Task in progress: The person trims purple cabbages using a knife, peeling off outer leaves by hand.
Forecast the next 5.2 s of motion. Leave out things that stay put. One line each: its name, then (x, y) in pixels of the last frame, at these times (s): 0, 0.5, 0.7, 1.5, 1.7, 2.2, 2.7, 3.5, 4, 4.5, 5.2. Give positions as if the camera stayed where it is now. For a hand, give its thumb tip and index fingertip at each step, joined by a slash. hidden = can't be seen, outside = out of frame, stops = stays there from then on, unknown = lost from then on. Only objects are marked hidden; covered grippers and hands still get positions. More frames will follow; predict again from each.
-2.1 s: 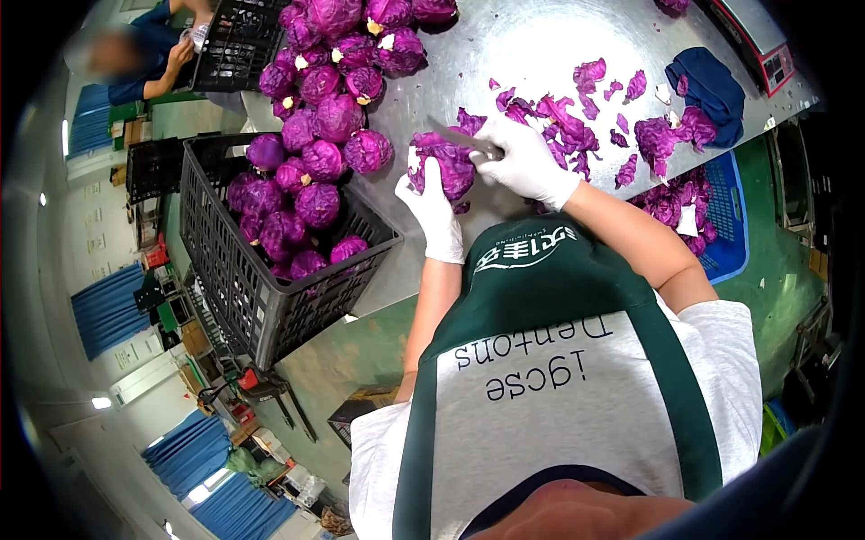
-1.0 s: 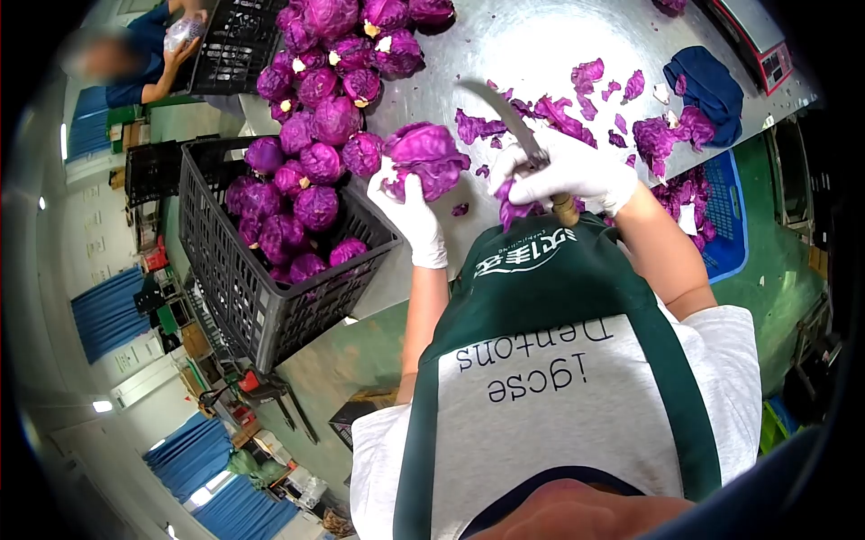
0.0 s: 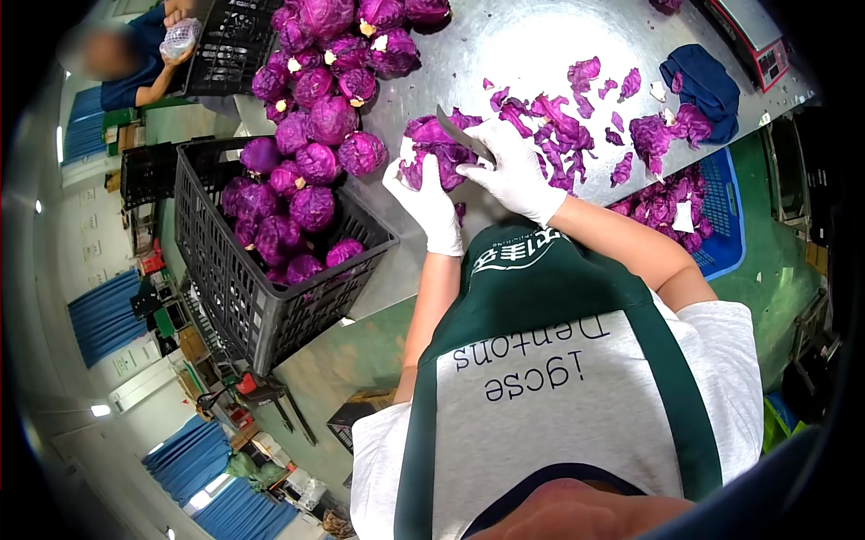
curved knife with wooden handle: (472, 142) (470, 139) (469, 147) (502, 148) (461, 144) (460, 139) (483, 128) (463, 113) (445, 132) (484, 96) (478, 119)
purple cabbage with loose leaves: (437, 154) (447, 154) (451, 158) (441, 159) (434, 156) (441, 162) (451, 162) (402, 145) (406, 151) (406, 162) (409, 152)
left hand: (428, 158)/(402, 158) (442, 153)/(417, 155) (446, 156)/(426, 160) (422, 164)/(410, 161) (425, 161)/(399, 156) (447, 166)/(411, 158) (456, 171)/(416, 158) (375, 159)/(363, 144) (377, 162)/(365, 147) (382, 168)/(371, 156) (412, 160)/(368, 157)
right hand: (462, 171)/(467, 142) (467, 164)/(471, 140) (470, 163)/(475, 146) (485, 166)/(476, 155) (471, 160)/(451, 130) (464, 169)/(463, 155) (475, 165)/(475, 166) (450, 133)/(440, 116) (440, 154)/(440, 148) (455, 143)/(463, 144) (452, 145)/(440, 129)

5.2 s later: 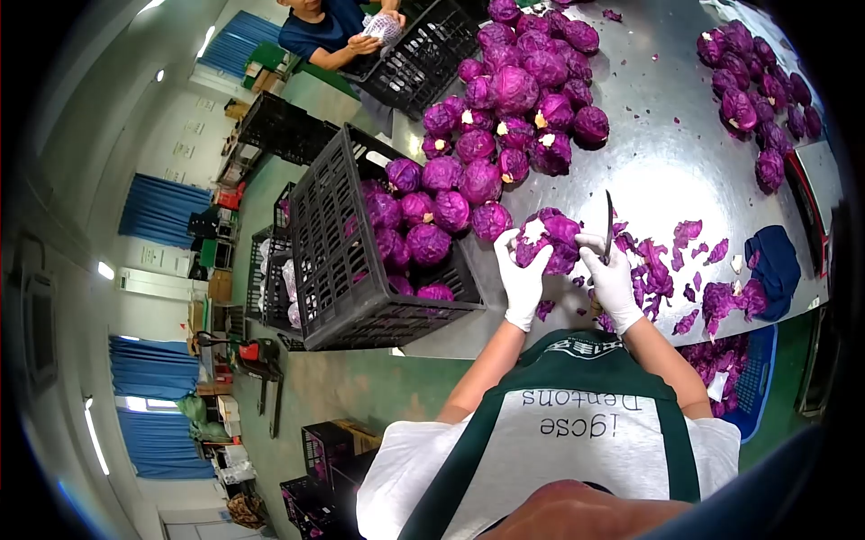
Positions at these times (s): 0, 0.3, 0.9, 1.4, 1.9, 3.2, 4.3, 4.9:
curved knife with wooden handle: (608, 240) (617, 246) (582, 259) (610, 244) (603, 235) (583, 256) (622, 254) (576, 254)
purple cabbage with loose leaves: (549, 242) (550, 240) (521, 233) (529, 238) (538, 236) (541, 238) (529, 238) (542, 228)
left hand: (549, 249)/(517, 230) (540, 247)/(516, 227) (479, 234)/(495, 213) (498, 241)/(496, 214) (519, 247)/(497, 217) (530, 248)/(503, 220) (516, 241)/(496, 222) (534, 236)/(511, 214)
right hand: (583, 251)/(579, 235) (593, 242)/(584, 236) (592, 276)/(582, 288) (588, 255)/(580, 244) (573, 253)/(573, 246) (580, 259)/(576, 247) (604, 266)/(601, 257) (564, 267)/(570, 249)

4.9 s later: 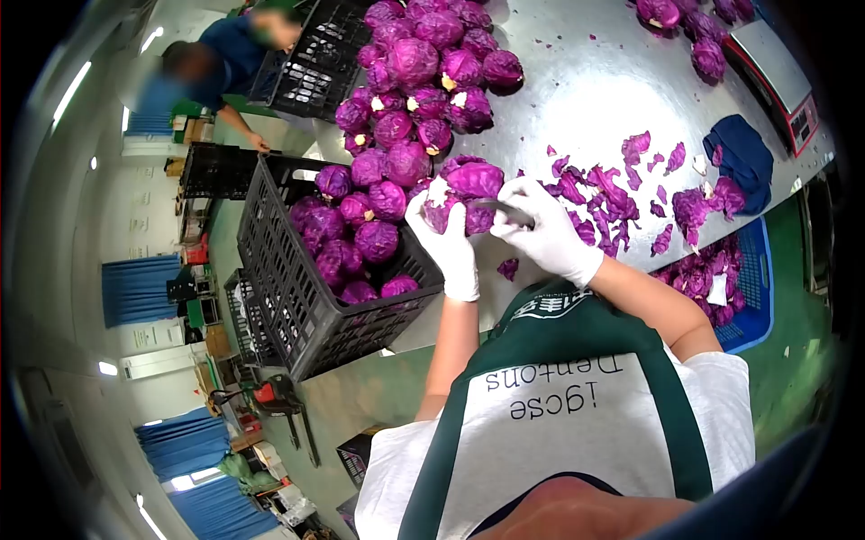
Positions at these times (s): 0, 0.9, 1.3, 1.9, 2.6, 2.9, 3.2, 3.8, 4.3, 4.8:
curved knife with wooden handle: (507, 211) (540, 195) (565, 175) (549, 188) (548, 193) (554, 191) (547, 200) (561, 195) (570, 177) (571, 165)
purple cabbage with loose leaves: (465, 194) (487, 198) (464, 199) (475, 196) (483, 198) (487, 203) (487, 199) (517, 193) (521, 170) (526, 166)
left hand: (458, 205)/(427, 191) (480, 204)/(450, 190) (438, 206)/(426, 189) (451, 204)/(432, 189) (469, 204)/(439, 190) (475, 208)/(446, 194) (473, 202)/(450, 193) (477, 191)/(474, 171) (519, 190)/(482, 150) (506, 195)/(485, 151)
right hand: (497, 228)/(499, 208) (514, 199)/(512, 198) (533, 190)/(533, 185) (515, 212)/(512, 200) (523, 213)/(520, 198) (527, 218)/(527, 210) (527, 207)/(523, 194) (540, 181)/(527, 169) (534, 180)/(541, 135) (530, 189)/(541, 135)

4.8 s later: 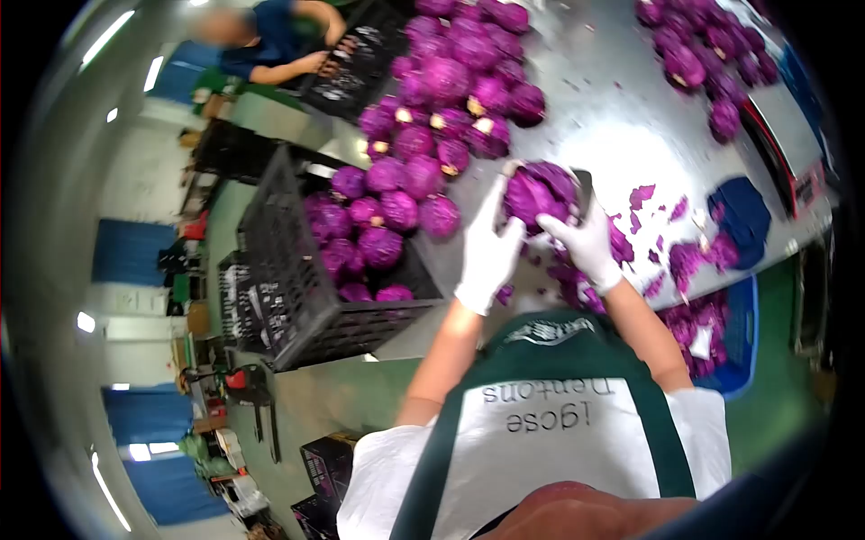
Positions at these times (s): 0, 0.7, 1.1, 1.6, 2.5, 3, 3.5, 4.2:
curved knife with wooden handle: (581, 202) (584, 214) (579, 216) (595, 211) (576, 209) (568, 198) (542, 177) (543, 196)
purple cabbage with loose leaves: (541, 197) (543, 202) (542, 222) (552, 215) (530, 222) (522, 210) (505, 197) (486, 183)
left hand: (518, 221)/(505, 177) (541, 244)/(536, 209) (520, 256)/(529, 248) (498, 228)/(497, 221) (503, 230)/(509, 204) (492, 215)/(499, 192) (487, 208)/(484, 189) (481, 201)/(452, 177)
right hand: (541, 219)/(559, 171) (553, 209)/(562, 174) (545, 224)/(555, 187) (561, 213)/(566, 187) (545, 224)/(535, 185) (542, 198)/(531, 170) (517, 185)/(513, 161) (515, 211)/(514, 181)

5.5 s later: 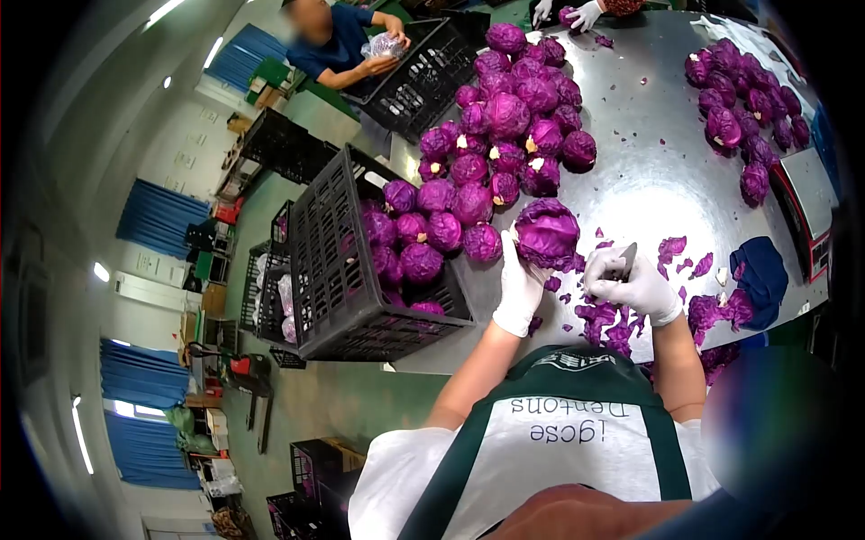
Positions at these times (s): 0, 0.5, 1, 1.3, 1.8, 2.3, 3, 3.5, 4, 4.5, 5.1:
curved knife with wooden handle: (627, 265) (568, 261) (577, 263) (589, 277) (573, 254) (589, 246) (615, 226) (637, 298) (637, 252) (712, 199) (691, 233)
purple cabbage with loose leaves: (546, 234) (533, 220) (543, 234) (532, 237) (544, 225) (545, 233) (555, 239) (550, 232) (601, 244) (705, 165) hidden
pile of cabbage leaf scraps: (608, 320) (608, 320) (608, 320) (608, 320) (608, 320) (608, 320) (608, 320) (608, 320) (608, 320) (608, 320) (641, 285)
left hand: (500, 230)/(529, 217) (511, 228)/(510, 212) (505, 235)/(513, 219) (490, 239)/(503, 221) (505, 227)/(518, 211) (531, 234)/(524, 222) (557, 252)/(533, 224) (544, 233)/(533, 218) (575, 247)/(616, 269) (581, 244)/(591, 252) (617, 315)/(617, 258)
right hand: (591, 285)/(590, 286) (565, 269)/(561, 243) (566, 270)/(562, 258) (566, 288)/(564, 281) (568, 259)/(566, 237) (566, 256)/(571, 254) (585, 239)/(588, 232) (607, 320)/(608, 320) (616, 249)/(615, 248) (702, 170)/(705, 183) (683, 233)/(691, 214)

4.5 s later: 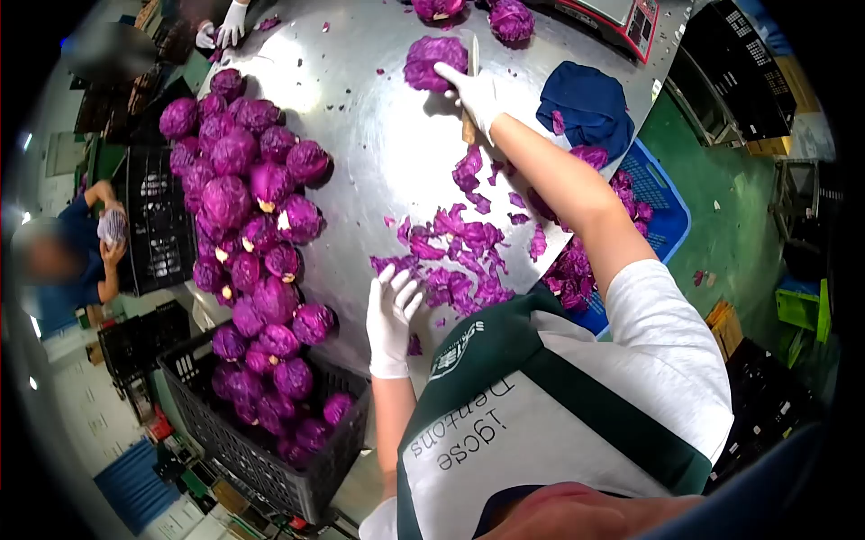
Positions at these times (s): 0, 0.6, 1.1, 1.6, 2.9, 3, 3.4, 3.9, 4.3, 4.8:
curved knife with wooden handle: (472, 89) (475, 140) (629, 203) (493, 259) (442, 281) (442, 279) (441, 289) (439, 281) (435, 287) (518, 284)
round purple cabbage: (314, 324) (314, 324) (314, 324) (311, 322) (379, 315) (385, 318) (398, 310) (415, 308) (417, 309) (483, 262)
pile of cabbage leaf scraps: (457, 258) (466, 253) (542, 292) (540, 333) stops
left hand: (373, 280)/(391, 267) (469, 281)/(421, 236) (513, 288)/(500, 253) (316, 317)/(291, 342) (346, 351)/(367, 307) (362, 354)/(366, 309) (431, 335)/(362, 315) (420, 347)/(369, 310) (435, 345)/(379, 313) (464, 344)/(411, 299)
right hand: (436, 73)/(451, 79) (467, 149)/(461, 121) (629, 210)/(621, 191) (487, 271)/(483, 261) (448, 303)/(432, 284) (449, 302)/(433, 283) (443, 307)/(427, 284) (440, 293)/(429, 287) (439, 297)/(429, 295) (497, 247)/(478, 247)

